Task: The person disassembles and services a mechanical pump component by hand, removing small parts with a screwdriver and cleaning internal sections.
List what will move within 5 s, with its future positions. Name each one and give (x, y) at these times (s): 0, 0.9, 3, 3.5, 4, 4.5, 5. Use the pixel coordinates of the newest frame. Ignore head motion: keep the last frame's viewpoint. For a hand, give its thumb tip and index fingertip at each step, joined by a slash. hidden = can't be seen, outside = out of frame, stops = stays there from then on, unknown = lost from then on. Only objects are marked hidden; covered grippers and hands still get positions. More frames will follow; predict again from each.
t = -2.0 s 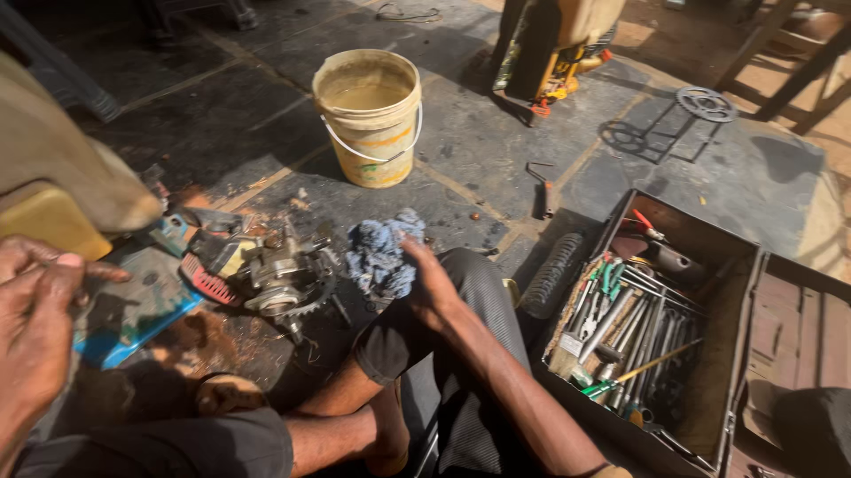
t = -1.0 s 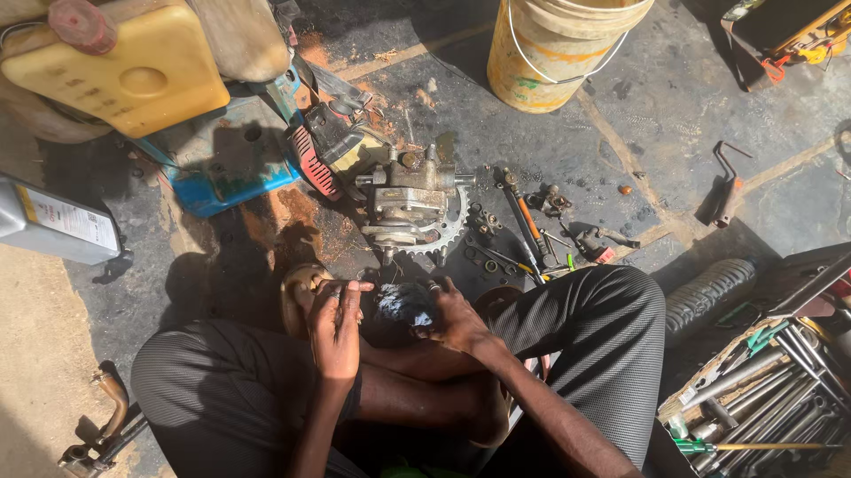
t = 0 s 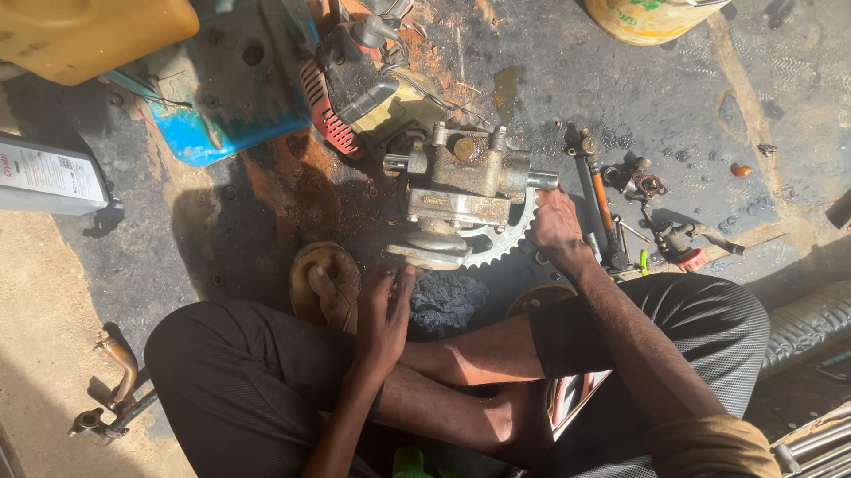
metal pump body with sprocket: (461, 195) (461, 195) (461, 195) (461, 195) (461, 195) (461, 195) (413, 244)
flanged metal valve fitting: hidden (489, 359) hidden (545, 386) (543, 388) (531, 383) (503, 368)
left hand: (409, 271)/(417, 278) (475, 351)/(474, 321) outside (484, 306)/(476, 292) (440, 156)/(427, 145) (328, 183)/(339, 147) (436, 282)/(368, 194)
right hand: (540, 217)/(537, 199) (488, 337)/(486, 306) unknown

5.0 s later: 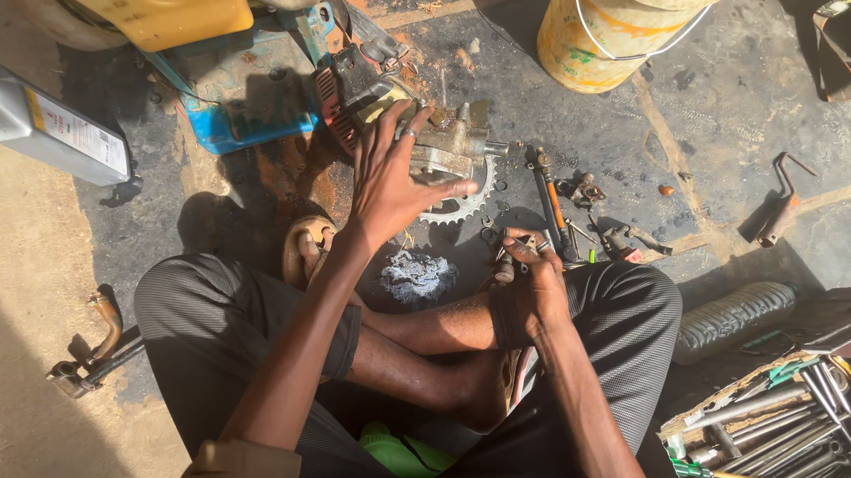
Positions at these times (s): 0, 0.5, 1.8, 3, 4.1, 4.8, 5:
flanged metal valve fitting: (513, 258) (521, 138) (513, 131) (513, 135) (498, 136) (519, 135) (519, 135)
left hand: (467, 178)/(421, 105) (479, 112)/(461, 88) (481, 112)/(466, 88) (486, 114)/(471, 80) (483, 108)/(466, 81) stops
right hand: (517, 243)/(524, 235) (508, 140)/(513, 126) (522, 125)/(525, 128) (500, 156)/(509, 128) (499, 113)/(508, 122) (636, 135)/(628, 143) (640, 158)/(636, 157)

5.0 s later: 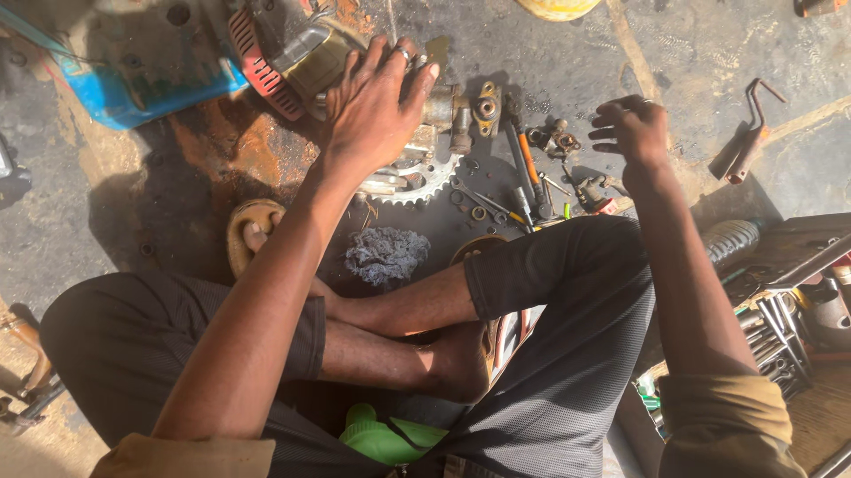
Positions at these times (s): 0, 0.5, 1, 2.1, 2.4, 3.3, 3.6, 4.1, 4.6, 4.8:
flanged metal valve fitting: (557, 139) (556, 132) (545, 128) (490, 239) (419, 278) (402, 299) (396, 314) (399, 314) stops
left hand: (433, 74)/(410, 47) (435, 78)/(410, 53) (440, 81)/(416, 51) (452, 215)/(443, 187) (402, 254)/(427, 236) (387, 263)/(415, 258) (399, 263)/(425, 245) (397, 253)/(431, 247) (379, 253)/(417, 230) (371, 247)/(415, 233)
right hand: (606, 112)/(601, 110) (549, 165)/(548, 122) (535, 143)/(535, 127) (525, 204)/(496, 204) (433, 293)/(419, 254) (468, 288)/(456, 262) (429, 312)/(413, 290) (430, 316)/(421, 294) (427, 326)/(417, 284) (430, 323)/(425, 281)

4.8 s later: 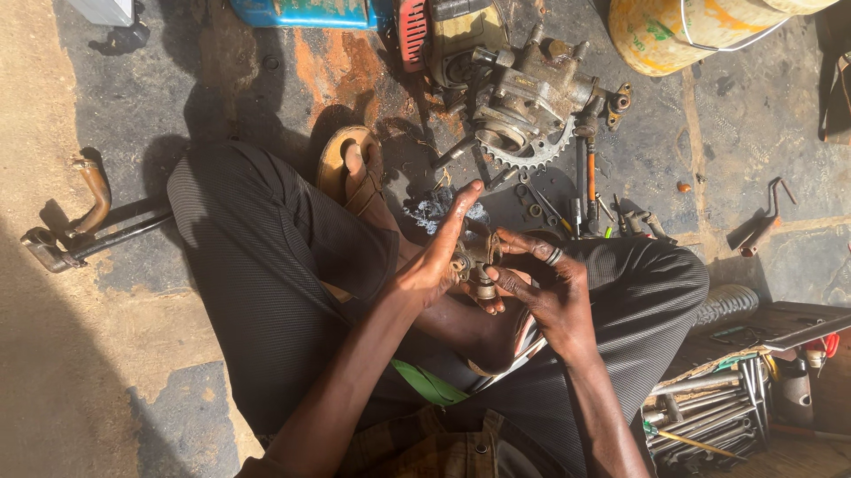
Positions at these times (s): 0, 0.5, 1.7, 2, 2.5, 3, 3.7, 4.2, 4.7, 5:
metal pump body with sprocket: (532, 100) (532, 100) (532, 100) (532, 100) (532, 100) (543, 102) (542, 91) (539, 93) (542, 88) (547, 77)
flanged metal valve fitting: (606, 106) (606, 106) (606, 106) (606, 106) (606, 106) (613, 108) (619, 92) (616, 89) (620, 78) (627, 73)
flanged metal valve fitting: (476, 263) (472, 257) (483, 245) (475, 249) (444, 194) (442, 85) (467, 64) (470, 64) (472, 60) (473, 52)
left hand: (468, 192)/(480, 206) (476, 190)/(469, 214) (501, 247)/(489, 222) (496, 245)/(493, 226) (454, 178)/(460, 177) (464, 49)/(454, 58) (497, 33)/(479, 40) (494, 43)/(468, 33) (490, 41)/(460, 29) (495, 36)/(478, 37)
right hand: (498, 275)/(502, 239) (483, 258)/(489, 233) (508, 254)/(511, 236) (495, 260)/(512, 237) (610, 140)/(639, 137) (604, 84)/(606, 95) (601, 81)/(602, 91) (595, 78)/(595, 89) (597, 73)/(598, 86) (601, 69)/(604, 81)

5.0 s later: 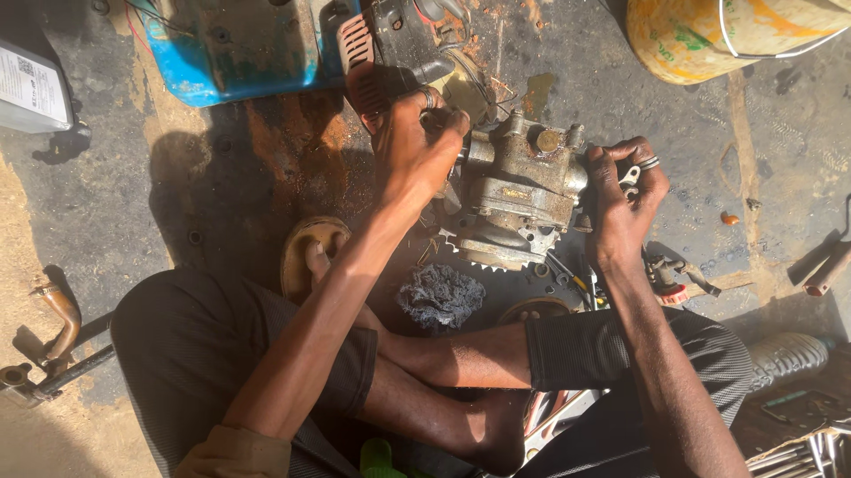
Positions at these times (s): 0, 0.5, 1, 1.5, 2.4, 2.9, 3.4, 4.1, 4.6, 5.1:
flanged metal valve fitting: (439, 135) (433, 128) (435, 115) (448, 130) (432, 132) (434, 131) (444, 140) (444, 149) (449, 120) (456, 114)
left hand: (462, 117)/(444, 114) (463, 106)/(450, 109) (462, 101)/(454, 123) (466, 97)/(444, 129) (444, 51)/(440, 66) (425, 24)/outside (456, 33)/(498, 27) (469, 112)/(449, 92) (481, 104)/(436, 78) (476, 91)/(448, 82)

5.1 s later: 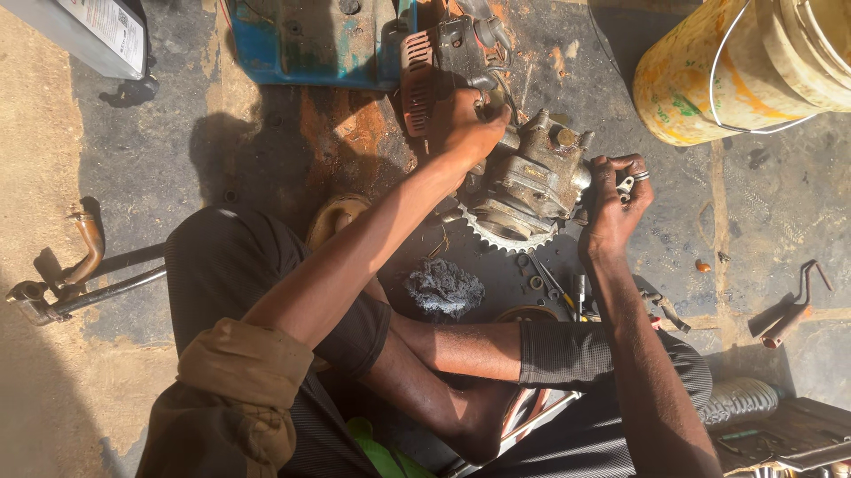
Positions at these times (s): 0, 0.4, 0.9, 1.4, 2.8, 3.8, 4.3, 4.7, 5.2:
metal pump body with sprocket: (532, 182) (531, 181) (519, 176) (513, 162) (529, 197) (548, 197) (522, 187) (516, 192) (521, 210)
flanged metal valve fitting: (618, 190) (618, 191) (607, 181) (607, 172) (601, 189) (604, 185) (606, 183) (602, 185) (596, 188)
flanged metal valve fitting: (488, 126) (484, 126) (473, 120) (476, 93) (481, 129) (474, 145) (470, 153) (471, 157) (467, 188)
pipe manifold with brass elbow and black tube: (73, 281) (73, 281) (73, 281) (73, 281) (73, 281) (88, 305) (88, 315) outside outside
left hand: (509, 108)/(485, 99) (511, 117)/(480, 98) (507, 114)/(484, 100) (509, 99)/(491, 95) (503, 120)/(486, 105) (102, 304)/(58, 300) (100, 316)/(79, 309) outside outside
right hand: (603, 161)/(608, 170) (602, 160)/(605, 171) (594, 155)/(594, 167) (599, 149)/(593, 160) (582, 179)/(622, 141) (507, 252)/(494, 183) (538, 247)/(542, 210) (536, 234)/(509, 176) (535, 285)/(527, 191)

